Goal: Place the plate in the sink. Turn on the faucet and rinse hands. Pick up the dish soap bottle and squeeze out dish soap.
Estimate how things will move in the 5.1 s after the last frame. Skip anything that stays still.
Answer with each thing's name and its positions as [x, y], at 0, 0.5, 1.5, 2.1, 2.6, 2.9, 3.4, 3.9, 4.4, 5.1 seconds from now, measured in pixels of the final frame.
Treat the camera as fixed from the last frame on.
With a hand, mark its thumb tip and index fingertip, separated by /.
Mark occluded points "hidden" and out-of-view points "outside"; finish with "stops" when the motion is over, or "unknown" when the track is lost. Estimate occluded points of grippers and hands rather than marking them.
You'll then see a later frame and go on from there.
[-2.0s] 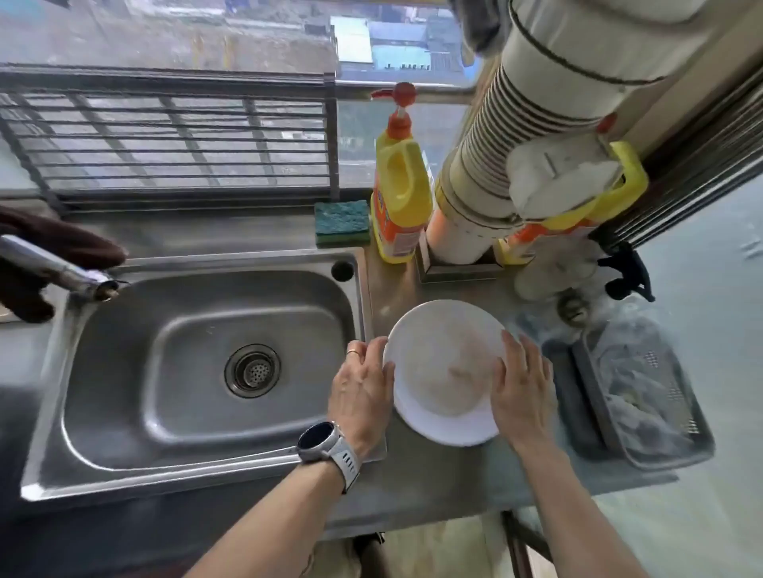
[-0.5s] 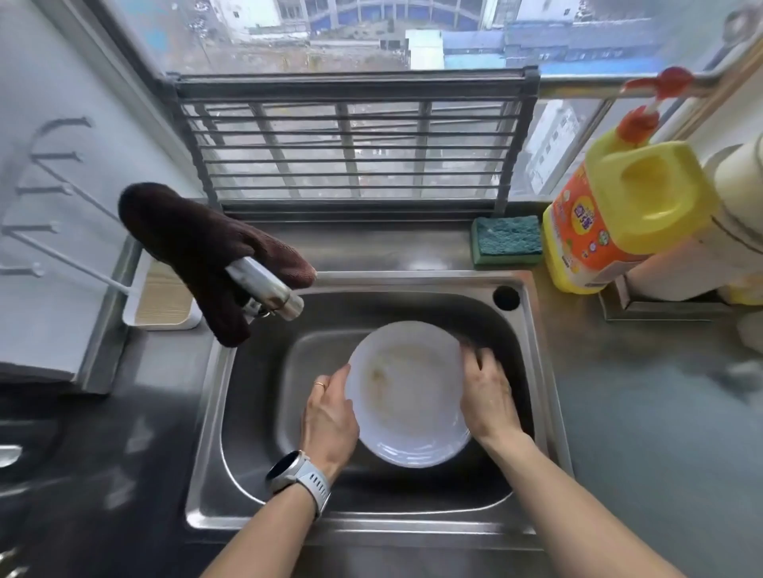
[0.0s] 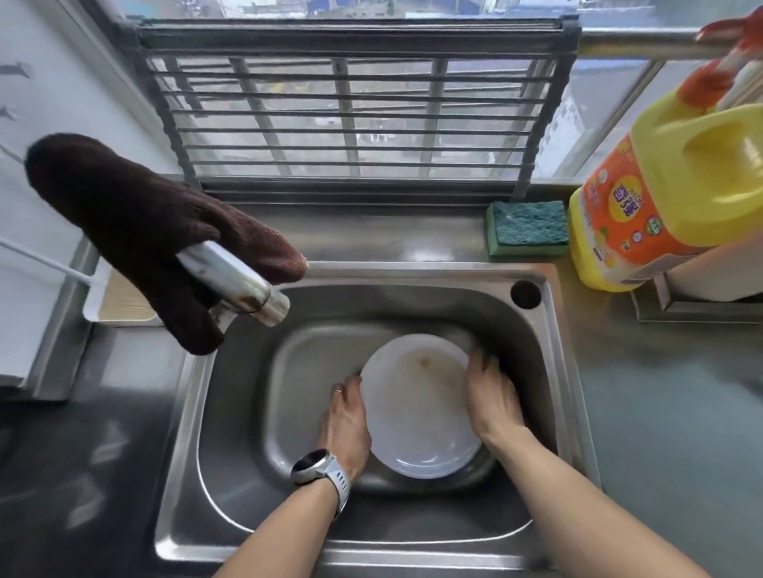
yellow dish soap bottle with red pump: [668, 191] [668, 191] [668, 191] [668, 191] [668, 191] [668, 191] [668, 191] [668, 191] [679, 261] [331, 433]
small brass faucet knob: [246, 306] [246, 306] [247, 301] [240, 306] [231, 311] stops
left hand: [355, 417]/[360, 380] [335, 389]/[313, 366] [268, 307]/[259, 306] [264, 310]/[250, 310] [285, 359]/[276, 353] [325, 386]/[331, 381] [365, 401]/[386, 416] [398, 363]/[412, 364] [428, 342]/[444, 342] [272, 541]/[284, 469]
right hand: [474, 370]/[476, 347] [400, 365]/[405, 344] [249, 308]/[244, 312] [253, 312]/[249, 308] [353, 363]/[339, 362] [392, 392]/[379, 389] [511, 375]/[509, 365] [739, 153]/outside outside [340, 455]/[306, 453]

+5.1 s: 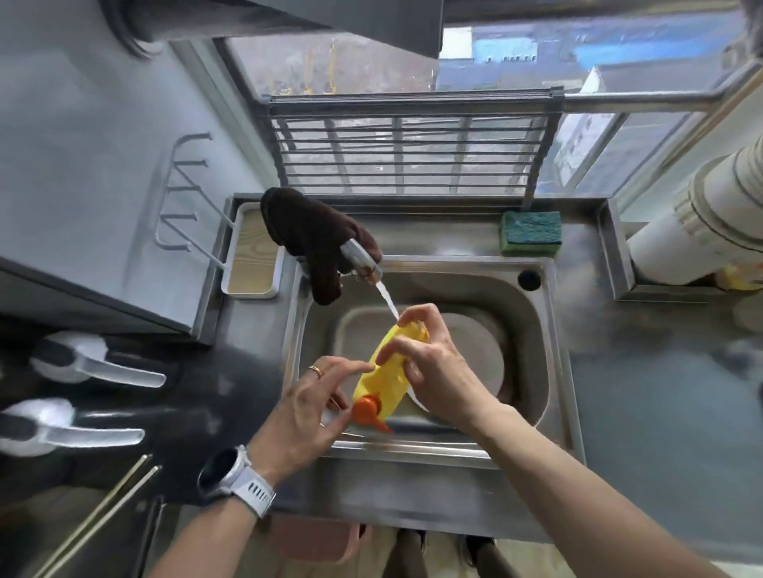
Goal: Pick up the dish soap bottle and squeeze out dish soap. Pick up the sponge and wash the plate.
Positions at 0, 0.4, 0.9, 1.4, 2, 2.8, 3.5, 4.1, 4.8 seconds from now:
yellow dish soap bottle with red pump: [389, 369] [369, 380] [369, 375] [371, 373] [369, 375] [560, 378] [711, 370] [722, 394] [722, 394]
left hand: [369, 406]/[374, 368] [368, 423]/[377, 406] [394, 403]/[393, 392] [406, 392]/[402, 379] [374, 392]/[391, 355] [561, 401]/[584, 336] [527, 390]/[514, 360] [406, 373]/[393, 369] [429, 358]/[426, 364]
right hand: [403, 368]/[384, 363] [372, 375]/[354, 360] [389, 402]/[399, 396] [403, 390]/[405, 388] [402, 393]/[412, 385] [610, 432]/[651, 385] [758, 427]/outside [461, 369]/[465, 357] [448, 356]/[447, 335]

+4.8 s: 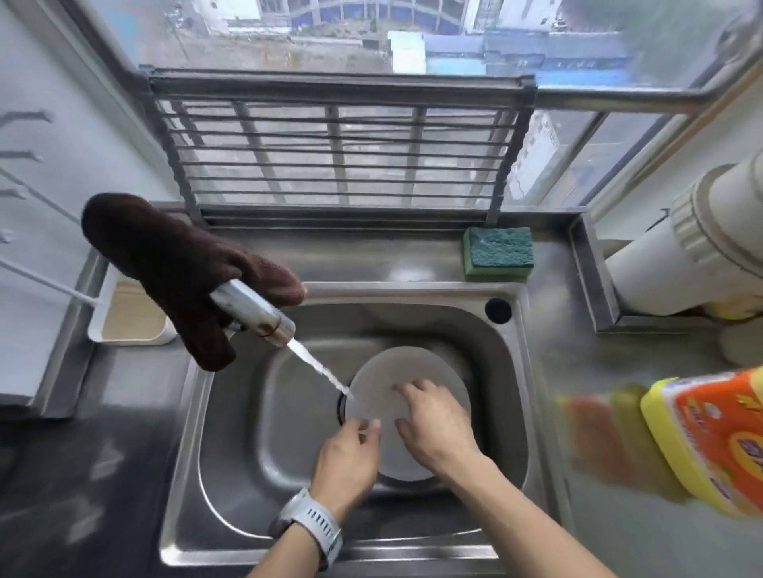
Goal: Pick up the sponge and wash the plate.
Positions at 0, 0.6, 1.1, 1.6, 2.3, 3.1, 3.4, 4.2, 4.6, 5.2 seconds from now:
white round plate: [408, 411] [408, 411] [408, 411] [407, 414] [406, 413] [394, 414] [392, 425] [389, 420] [388, 417] [385, 412]
green sponge: [498, 253] [497, 255] [468, 342] [392, 417] [400, 380] [400, 381] [396, 449] [352, 404] [365, 451] [347, 415]
left hand: [377, 418]/[374, 423] [473, 251]/[463, 246] [448, 347]/[439, 334] [372, 431]/[364, 427] [355, 438]/[349, 434] [348, 438]/[349, 426] [337, 436]/[335, 425] [344, 442]/[344, 423] [349, 436]/[347, 413] [344, 434]/[343, 410]
right hand: [401, 413]/[400, 383] [517, 251]/[533, 239] [491, 350]/[506, 310] [404, 431]/[410, 386] [420, 401]/[408, 372] [406, 398]/[407, 359] [398, 461]/[403, 428] [360, 407]/[355, 386] [366, 458]/[365, 417] [351, 423]/[348, 397]

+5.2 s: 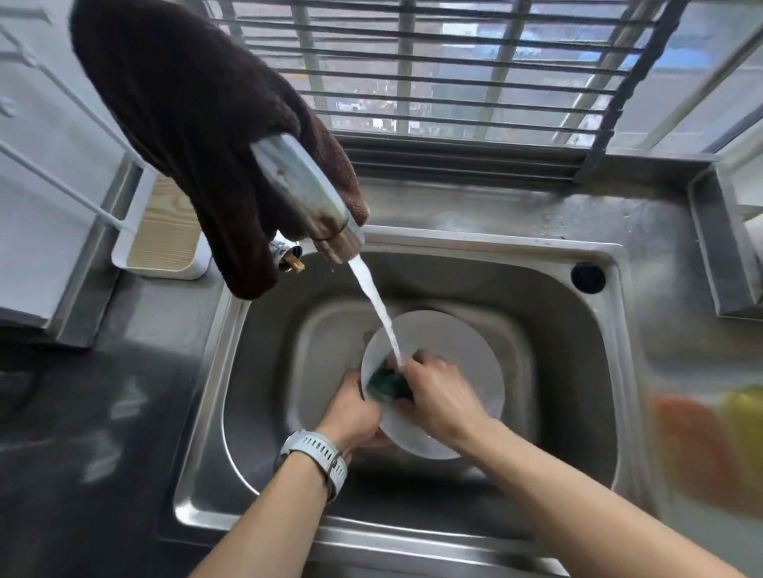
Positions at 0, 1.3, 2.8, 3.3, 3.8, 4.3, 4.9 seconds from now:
white round plate: [433, 384] [428, 391] [421, 390] [421, 400] [433, 391] [440, 407] [432, 409]
green sponge: [389, 383] [454, 414] [414, 325] [393, 396] [536, 415] [576, 451] [384, 324]
left hand: [385, 403]/[385, 376] [369, 412]/[376, 382] [368, 416]/[367, 377] [369, 406]/[371, 383] [381, 376]/[403, 361] [400, 412]/[391, 391] [404, 438]/[402, 392]
right hand: [395, 391]/[392, 361] [458, 428]/[461, 391] [416, 343]/[416, 307] [386, 415]/[396, 372] [554, 397]/[487, 378] [616, 471]/[514, 423] [376, 341]/[376, 312]

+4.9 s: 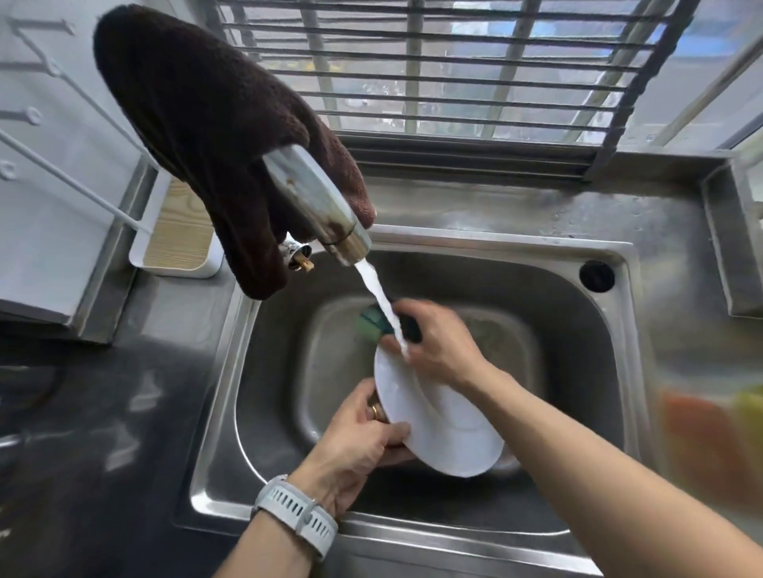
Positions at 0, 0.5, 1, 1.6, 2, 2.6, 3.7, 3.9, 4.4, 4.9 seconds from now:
white round plate: [438, 405] [412, 382] [428, 384] [422, 394] [424, 369] [465, 346] [404, 369] [420, 377] [403, 377] [397, 390]
green sponge: [391, 322] [454, 426] [451, 349] [461, 333] [446, 323] [499, 369] [452, 375] [384, 346] [407, 405] [487, 331]
left hand: [410, 433]/[408, 389] [383, 401]/[389, 369] [383, 376]/[398, 362] [384, 393]/[388, 374] [386, 373]/[393, 351] [440, 389]/[459, 368] [346, 336]/[361, 347] [345, 337]/[366, 349] [334, 340]/[356, 360] [340, 359]/[348, 357]
right hand: [383, 339]/[383, 310] [440, 437]/[457, 405] [445, 365]/[452, 338] [453, 332]/[467, 323] [437, 330]/[452, 311] [511, 335]/[486, 341] [439, 384]/[442, 347] [376, 364]/[379, 322] [396, 423]/[405, 379] [495, 351]/[499, 314]

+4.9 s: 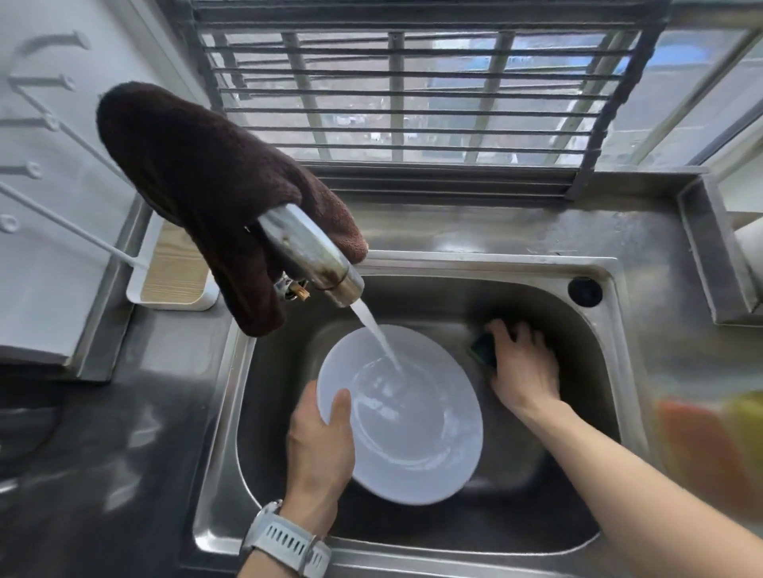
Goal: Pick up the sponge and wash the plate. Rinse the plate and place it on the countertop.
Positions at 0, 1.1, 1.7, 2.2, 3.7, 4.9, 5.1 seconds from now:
white round plate: [399, 414] [409, 389] [406, 369] [403, 376] [500, 424] [701, 495] outside
green sponge: [485, 348] hidden [509, 358] stops
left hand: [341, 385]/[349, 382] [316, 364]/[335, 354] [411, 423]/[408, 428] [393, 421]/[406, 434] [369, 448]/[362, 428] [560, 440]/[553, 431] [653, 520]/[638, 510]
right hand: [494, 367]/[496, 330] [420, 356]/[423, 306] [388, 311]/[413, 273] [415, 295]/[395, 305] [627, 444]/[620, 421] outside outside

